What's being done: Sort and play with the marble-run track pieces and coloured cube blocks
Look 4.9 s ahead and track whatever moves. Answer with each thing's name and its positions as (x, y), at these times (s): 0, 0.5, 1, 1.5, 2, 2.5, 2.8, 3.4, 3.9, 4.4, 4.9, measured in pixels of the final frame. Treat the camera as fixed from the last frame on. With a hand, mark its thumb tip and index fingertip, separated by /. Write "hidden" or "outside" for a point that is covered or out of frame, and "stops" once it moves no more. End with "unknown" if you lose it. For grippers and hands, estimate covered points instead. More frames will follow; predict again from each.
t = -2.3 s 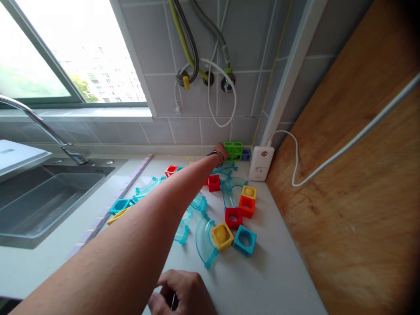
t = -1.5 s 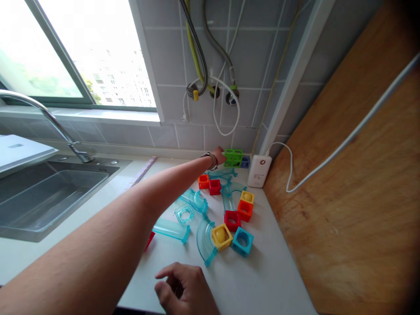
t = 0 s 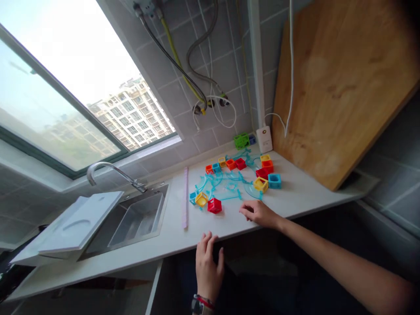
red cube block: (215, 206) (215, 206) (215, 206) (222, 204) (227, 200) (226, 200) (229, 201) (235, 199) stops
left hand: (222, 249)/(221, 236) (230, 227)/(234, 222) (203, 192)/(203, 186) (205, 196)/(207, 194) (213, 198)/(214, 192) (223, 200)/(223, 193) (228, 204)/(223, 189) (236, 205)/(234, 190) (239, 204)/(236, 190) stops
right hand: (241, 210)/(243, 215) (242, 210)/(244, 216) (235, 210)/(234, 207) (222, 210)/(221, 197) (224, 205)/(225, 196) (226, 200)/(226, 194) (241, 200)/(234, 189) (269, 172)/(258, 169) (270, 175)/(262, 169) (268, 175)/(263, 167) (266, 172)/(262, 164)

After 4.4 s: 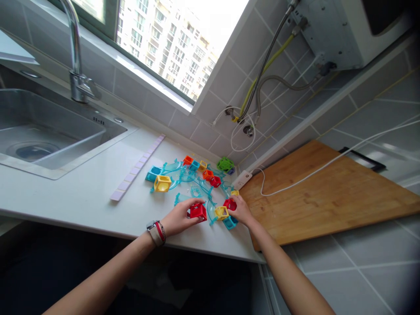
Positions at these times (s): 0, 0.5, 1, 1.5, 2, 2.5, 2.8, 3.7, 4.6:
red cube block: (230, 205) (232, 203) (238, 200) (239, 195) (226, 204) (211, 208) (209, 209) (211, 212) (206, 205)
left hand: (200, 218)/(205, 204) (200, 219)/(205, 204) (200, 218)/(205, 204) (200, 218)/(206, 202) (200, 218)/(206, 202) (202, 218)/(207, 203) (204, 218)/(208, 203) (206, 226)/(208, 209) (202, 216)/(203, 203)
right hand: (226, 209)/(228, 200) (228, 206)/(229, 197) (235, 198)/(237, 195) (239, 194)/(244, 191) (227, 206)/(228, 195) (212, 214)/(212, 200) (211, 213)/(211, 199) (208, 223)/(206, 203) (216, 186)/(211, 179)

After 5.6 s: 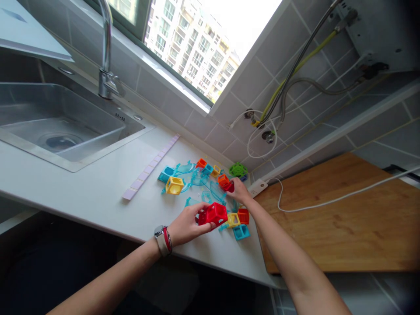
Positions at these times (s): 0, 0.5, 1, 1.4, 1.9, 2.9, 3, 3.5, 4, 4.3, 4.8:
red cube block: (206, 216) (205, 217) (206, 216) (203, 215) (204, 218) (207, 221) (207, 221) (209, 220) (209, 222) stops
red cube block: (219, 214) (218, 214) (218, 214) (217, 212) (216, 214) (215, 206) (215, 206) (214, 205) (215, 206) (215, 207) (217, 212)
red cube block: (229, 186) (233, 184) (239, 180) (234, 196) (228, 206) (222, 191) (223, 190) (221, 188) (221, 188) (222, 190) (225, 196)
left hand: (213, 226)/(214, 211) (213, 226)/(214, 212) (214, 225)/(214, 213) (213, 222)/(214, 205) (216, 223)/(218, 209) (213, 213)/(216, 205) (212, 213)/(216, 205) (212, 213)/(216, 203) (213, 215)/(217, 203) (213, 218)/(215, 201) (215, 225)/(216, 207)
right hand: (227, 191)/(228, 183) (230, 187)/(233, 180) (239, 178)/(240, 177) (237, 197)/(235, 183) (227, 210)/(221, 193) (222, 203)/(222, 182) (222, 202)/(219, 190) (222, 200)/(216, 196) (220, 208)/(216, 201) (220, 212)/(216, 202) (221, 220)/(219, 207)

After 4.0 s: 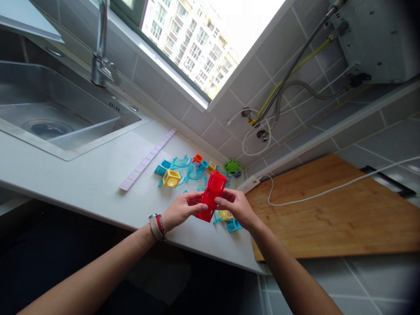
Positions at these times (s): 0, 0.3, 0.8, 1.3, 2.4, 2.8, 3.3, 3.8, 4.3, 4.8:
red cube block: (205, 213) (205, 212) (207, 215) (201, 205) (202, 211) (202, 210) (212, 221) (210, 168) (203, 139) (199, 145)
red cube block: (211, 199) (211, 199) (213, 204) (212, 209) (213, 214) (213, 213) (216, 221) (215, 160) (206, 133) (202, 140)
red cube block: (217, 182) (218, 184) (221, 190) (224, 212) (225, 217) (225, 217) (217, 220) (219, 149) (209, 127) (205, 135)
left hand: (209, 206)/(213, 196) (209, 209)/(211, 194) (211, 216)/(212, 199) (205, 214)/(211, 199) (212, 224)/(215, 205) (211, 222)/(215, 204) (213, 237)/(219, 214) (219, 168)/(214, 158) (209, 139)/(206, 135) (206, 141)/(202, 140)
right hand: (216, 200)/(212, 194) (216, 203)/(212, 194) (217, 211)/(214, 200) (213, 222)/(218, 195) (217, 226)/(221, 211) (217, 225)/(220, 210) (218, 232)/(225, 210) (212, 233)/(212, 225) (201, 233)/(198, 220) unknown

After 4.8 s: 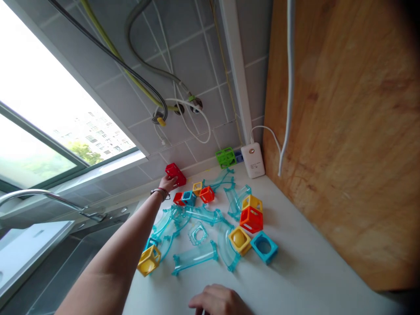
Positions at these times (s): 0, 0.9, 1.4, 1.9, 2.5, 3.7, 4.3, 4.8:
yellow cube block: (149, 260) (149, 260) (149, 260) (149, 260) (156, 257) (149, 267) (211, 305) (218, 305)
left hand: (177, 173)/(178, 173) (119, 261)/(129, 241) outside (152, 283)/(136, 266) (160, 266)/(145, 246) (156, 271)/(147, 247) (183, 305)/(181, 275) (209, 304)/(214, 286)

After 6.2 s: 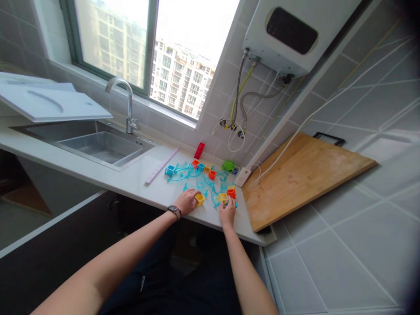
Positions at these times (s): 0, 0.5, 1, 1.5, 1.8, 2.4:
right hand: (223, 202)/(228, 195) (219, 200)/(226, 196) (219, 200)/(224, 203) (227, 201)/(229, 206) (224, 205)/(226, 202) (223, 201)/(229, 199)

